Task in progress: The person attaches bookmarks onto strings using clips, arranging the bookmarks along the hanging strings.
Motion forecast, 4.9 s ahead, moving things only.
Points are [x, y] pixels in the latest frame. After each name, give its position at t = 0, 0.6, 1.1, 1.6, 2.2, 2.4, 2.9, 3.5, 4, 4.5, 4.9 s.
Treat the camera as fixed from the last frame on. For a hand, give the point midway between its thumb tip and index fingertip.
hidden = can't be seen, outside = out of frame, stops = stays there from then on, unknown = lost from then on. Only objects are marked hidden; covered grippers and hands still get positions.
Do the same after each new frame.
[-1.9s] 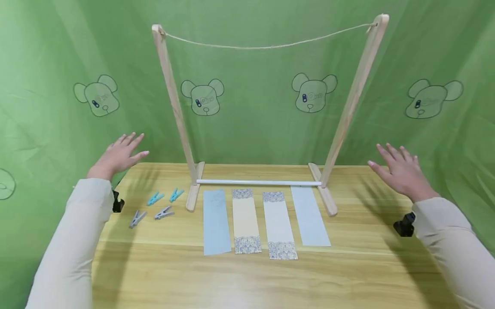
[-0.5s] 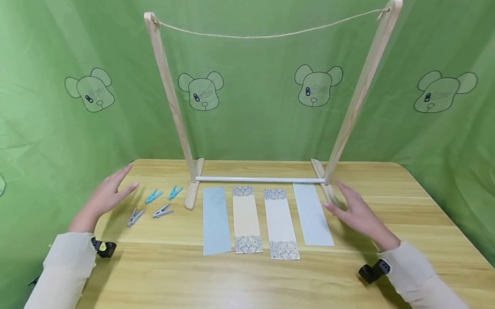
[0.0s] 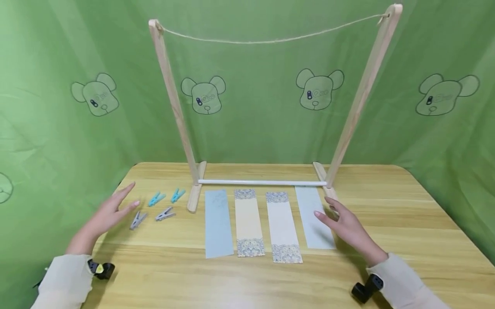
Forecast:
plain white bookmark: [313, 217] [313, 217] [312, 218] [313, 221] [318, 224] [321, 223] [323, 223] [330, 229] [338, 210] [324, 174] [315, 154]
gray clothespin: [138, 221] [138, 219] [138, 218] [139, 218] [139, 218] [139, 219] [140, 217] [140, 220] [140, 222] [173, 192] [204, 161]
left hand: [150, 190] [160, 201] [157, 208] [155, 213] [155, 214] [155, 215] [161, 214] [159, 217] [160, 216] [191, 188] [220, 157]
right hand: [332, 204] [329, 213] [324, 218] [330, 224] [341, 233] [345, 235] [346, 231] [357, 228] [368, 217] [353, 189] [343, 171]

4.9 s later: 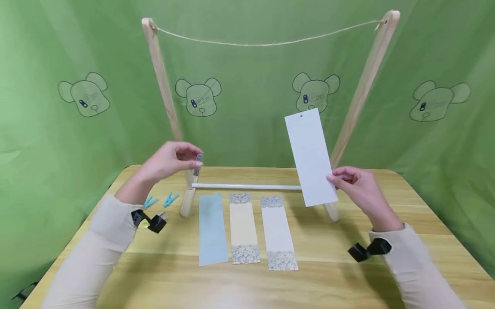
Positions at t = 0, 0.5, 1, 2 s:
plain white bookmark: [311, 158] [310, 140] [312, 125] [318, 99]
gray clothespin: [198, 165] [232, 129] [254, 103] [284, 44]
left hand: [215, 161] [245, 123] [268, 95] [296, 31]
right hand: [339, 176] [336, 161] [337, 147] [337, 125]

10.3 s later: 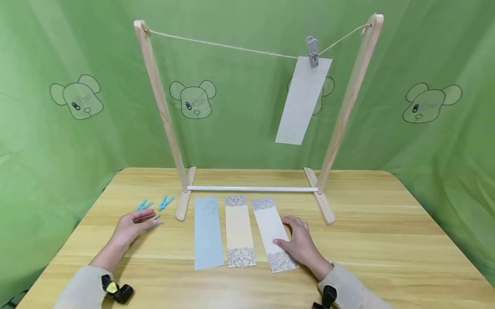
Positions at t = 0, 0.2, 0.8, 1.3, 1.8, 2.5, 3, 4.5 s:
cream bookmark with patterned ends: [273, 233] [273, 232] [273, 233] [281, 235] [291, 224] [273, 181] [266, 155] [265, 109]
gray clothespin: [155, 222] [154, 222] [154, 221] [155, 220] [155, 218] [156, 202] [180, 168] [250, 39]
left hand: [169, 214] [170, 216] [173, 217] [175, 218] [176, 215] [176, 188] [195, 156] [256, 28]
right hand: [290, 228] [291, 228] [288, 231] [298, 226] [309, 213] [297, 183] [289, 160] [288, 118]

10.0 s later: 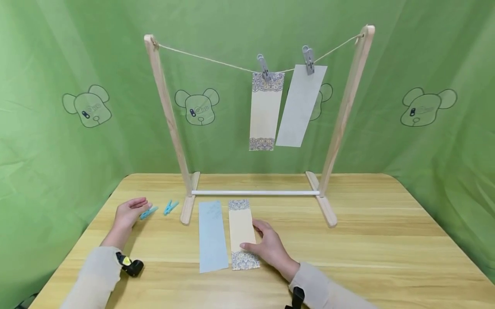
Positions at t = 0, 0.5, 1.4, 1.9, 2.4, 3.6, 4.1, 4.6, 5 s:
yellow bookmark with patterned ends: [243, 233] [243, 233] [242, 228] [245, 226] [250, 226] [245, 186] [239, 160] [236, 138] [235, 125]
turquoise clothespin: [148, 212] [149, 212] [152, 208] [152, 208] [151, 206] [180, 172] [191, 142] [198, 109] [202, 78]
left hand: [162, 200] [163, 203] [167, 205] [169, 206] [170, 204] [193, 162] [203, 134] [209, 99] [211, 66]
right hand: [259, 231] [257, 236] [260, 235] [263, 232] [274, 226] [272, 199] [265, 175] [262, 156] [260, 145]

